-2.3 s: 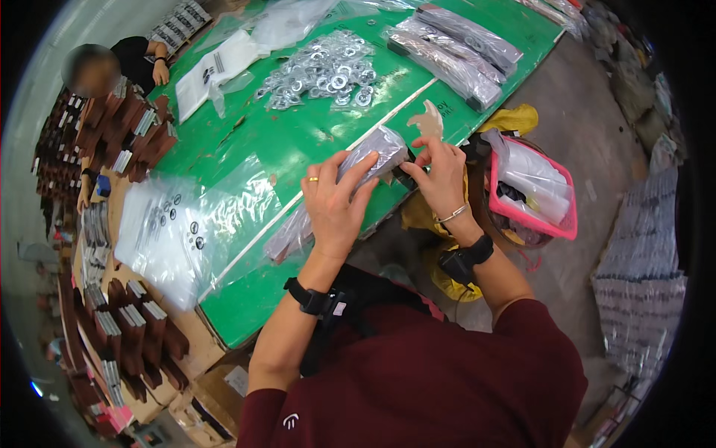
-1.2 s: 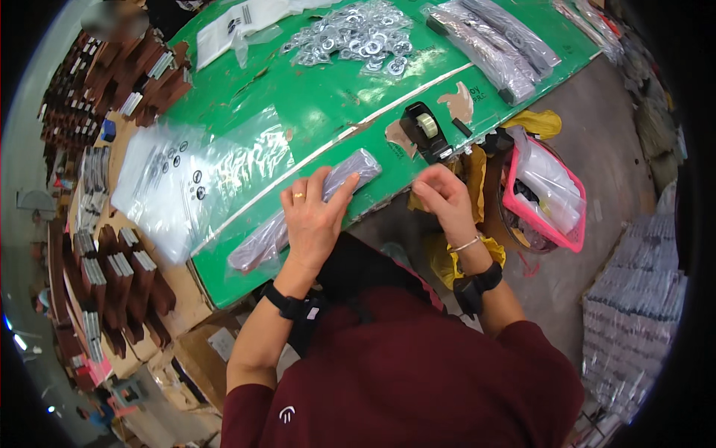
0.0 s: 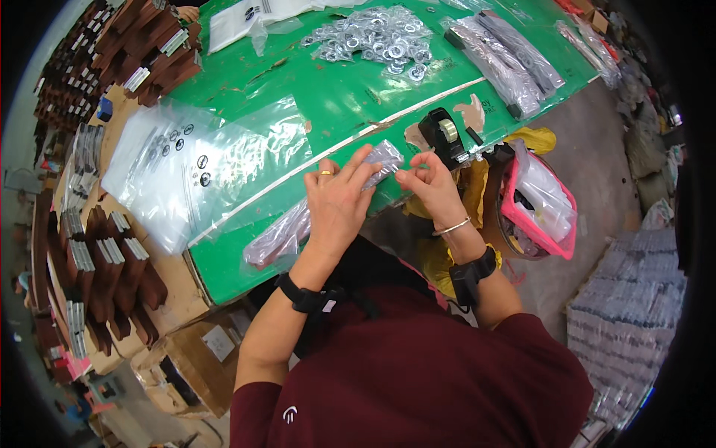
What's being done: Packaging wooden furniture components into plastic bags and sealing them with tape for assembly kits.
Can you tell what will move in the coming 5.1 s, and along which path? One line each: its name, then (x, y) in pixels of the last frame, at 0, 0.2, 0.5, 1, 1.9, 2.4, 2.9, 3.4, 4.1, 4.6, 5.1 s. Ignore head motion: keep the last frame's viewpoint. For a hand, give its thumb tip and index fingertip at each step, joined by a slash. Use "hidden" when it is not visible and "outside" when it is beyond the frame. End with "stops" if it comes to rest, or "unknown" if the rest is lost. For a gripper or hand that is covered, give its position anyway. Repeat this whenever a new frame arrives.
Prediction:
wooden parts bundle in clear plastic bag: (322, 205) (320, 198) (315, 192) (304, 184) (293, 188) (266, 156) (262, 148) (271, 190) (281, 201) stops
left hand: (371, 190)/(376, 166) (367, 186)/(368, 153) (366, 177)/(361, 152) (285, 284)/(221, 218) (248, 169)/(252, 170) (194, 108)/(220, 127) (219, 159)/(153, 119) (235, 228)/(189, 194) (238, 216)/(242, 212) (237, 215)/(245, 214) (237, 226)/(236, 214)
right hand: (398, 173)/(407, 161) (387, 171)/(399, 162) (386, 161)/(400, 115) (349, 155)/(329, 128) (296, 146)/(289, 147) (279, 134)/(278, 151) (276, 120)/(267, 133) (267, 155)/(272, 156) (278, 173)/(285, 161) (278, 171)/(291, 160) (289, 173)/(296, 160)

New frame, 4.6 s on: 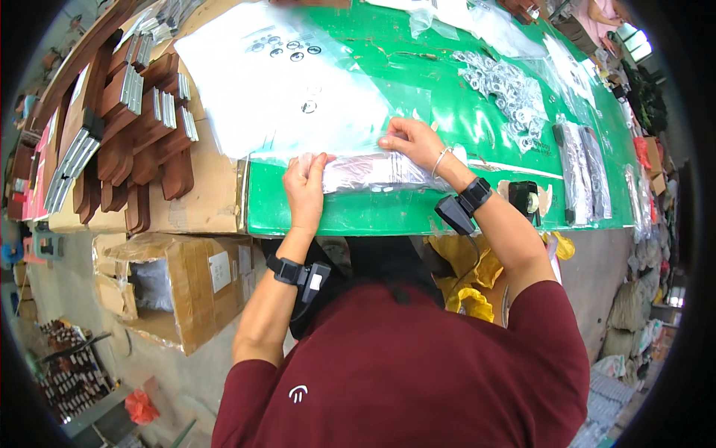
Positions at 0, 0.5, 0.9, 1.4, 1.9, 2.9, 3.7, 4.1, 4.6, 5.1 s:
wooden parts bundle in clear plastic bag: (369, 171) (386, 169) (389, 177) (390, 184) (388, 182) (390, 183) (398, 215) (403, 247) (407, 254) (415, 224)
left hand: (323, 158)/(329, 161) (332, 168)/(336, 157) (336, 173)/(337, 173) (330, 168)/(336, 179) (331, 167)/(336, 178) (332, 171)/(338, 182) (381, 214)/(370, 209) (405, 262)/(393, 244) (414, 273)/(395, 236) (412, 261)/(393, 221)
right hand: (380, 143)/(393, 142) (401, 154)/(412, 147) (399, 176)/(413, 165) (400, 182)/(411, 163) (400, 182)/(407, 170) (393, 168)/(400, 168) (398, 224)/(406, 222) (410, 259)/(418, 254) (413, 275)/(424, 268) (466, 234)/(476, 224)

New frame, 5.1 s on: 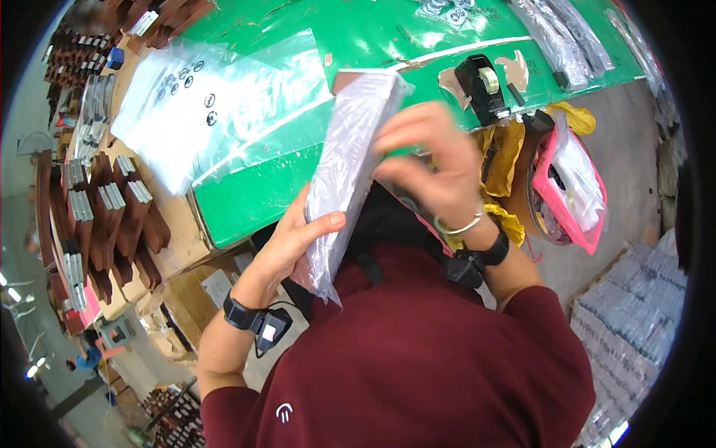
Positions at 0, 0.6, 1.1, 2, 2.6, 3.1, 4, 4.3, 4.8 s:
wooden parts bundle in clear plastic bag: (347, 174) (341, 133) (415, 115) (380, 121) (335, 137) (316, 164) (282, 122) (285, 121) (299, 118)
left hand: (347, 219)/(334, 178) (341, 181)/(331, 155) (418, 150)/(402, 119) (384, 159)/(366, 127) (352, 180)/(325, 146) (322, 207)/(319, 169) (301, 124)/(295, 118) (297, 125)/(299, 115) (343, 157)/(329, 142)
right hand: (381, 166)/(387, 148) (423, 114)/(439, 90) (478, 103)/(500, 91) (493, 124)/(495, 128) (341, 171)/(343, 160) (320, 185)/(355, 155) (336, 193)/(340, 181) (345, 165)/(355, 164) (354, 177)/(361, 178)

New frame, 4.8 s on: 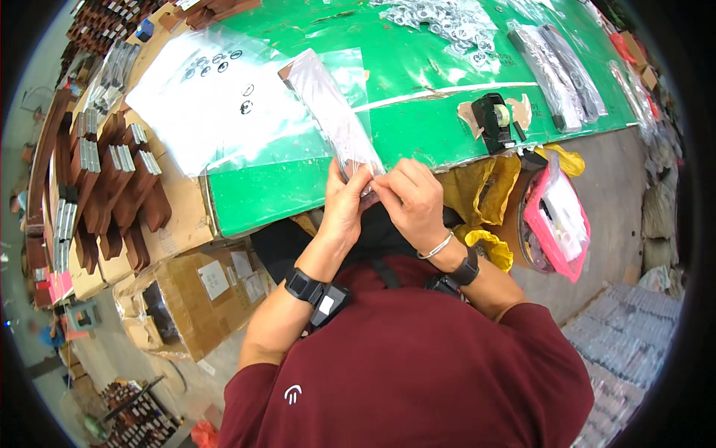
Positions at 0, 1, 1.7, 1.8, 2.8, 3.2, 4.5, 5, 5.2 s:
wooden parts bundle in clear plastic bag: (336, 121) (379, 103) (400, 110) (400, 111) (373, 112) (352, 116) (400, 140) (508, 112) (481, 77)
left hand: (369, 164)/(354, 150) (397, 179)/(376, 147) (399, 195)/(379, 151) (398, 196)/(379, 151) (388, 210)/(345, 148) (377, 219)/(333, 157) (349, 249)/(360, 194) (407, 130)/(411, 150) (416, 95)/(425, 115)
right hand: (379, 183)/(386, 184) (493, 144)/(511, 131) (517, 170)/(518, 161) (515, 169)/(515, 162) (373, 203)/(377, 197) (358, 205)/(388, 179) (443, 155)/(436, 118) (529, 98)/(533, 82) (540, 89)/(555, 66)

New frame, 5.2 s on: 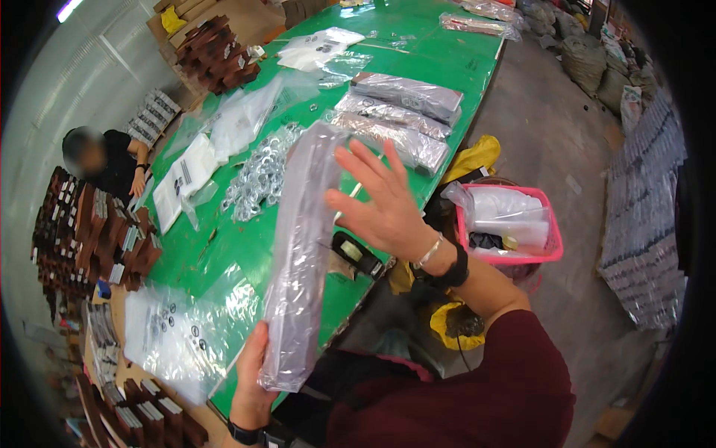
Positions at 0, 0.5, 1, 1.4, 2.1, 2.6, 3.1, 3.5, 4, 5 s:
wooden parts bundle in clear plastic bag: (300, 252) (328, 199) (379, 82) (396, 103) (393, 114) stops
thin translucent plastic sheet: hidden hidden hidden hidden hidden outside outside outside (259, 381) (268, 331)
left hand: (259, 326)/(289, 312) (347, 276)/(307, 247) (312, 303)/(266, 261) (261, 352)/(231, 329) outside outside outside outside (237, 387)/(237, 382) (285, 352)/(248, 337)
right hand: (347, 213)/(327, 194) (352, 234)/(349, 193) (404, 118)/(404, 77) (407, 122)/(403, 99) (279, 350)/(270, 347) (265, 383)/(256, 382) outside/(230, 442) outside/(193, 440) (262, 350)/(260, 344) (279, 298)/(256, 276)

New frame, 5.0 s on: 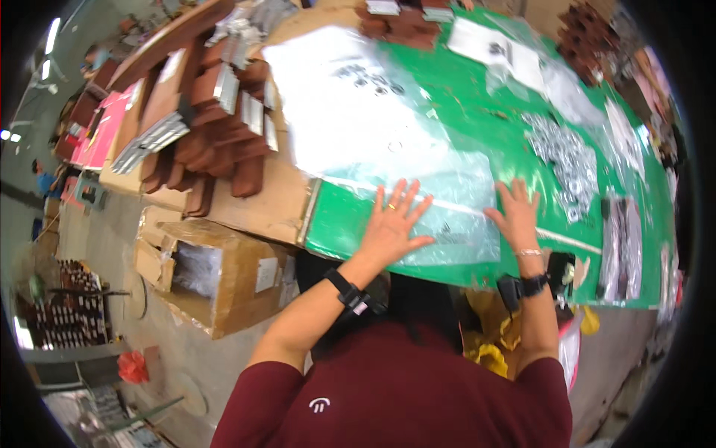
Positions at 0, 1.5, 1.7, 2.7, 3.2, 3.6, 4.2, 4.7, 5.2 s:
curved brown wooden legs with white label: (168, 40) outside (441, 178) (422, 212) (461, 210) (471, 231) stops
left hand: (429, 240)/(428, 195) (435, 239)/(431, 188) (414, 214)/(409, 176) (442, 231)/(429, 206) (405, 254)/(418, 227) stops
right hand: (482, 211)/(492, 179) outside outside (416, 280)/(445, 221) (455, 268)/(481, 227) (466, 264)/(492, 234) stops

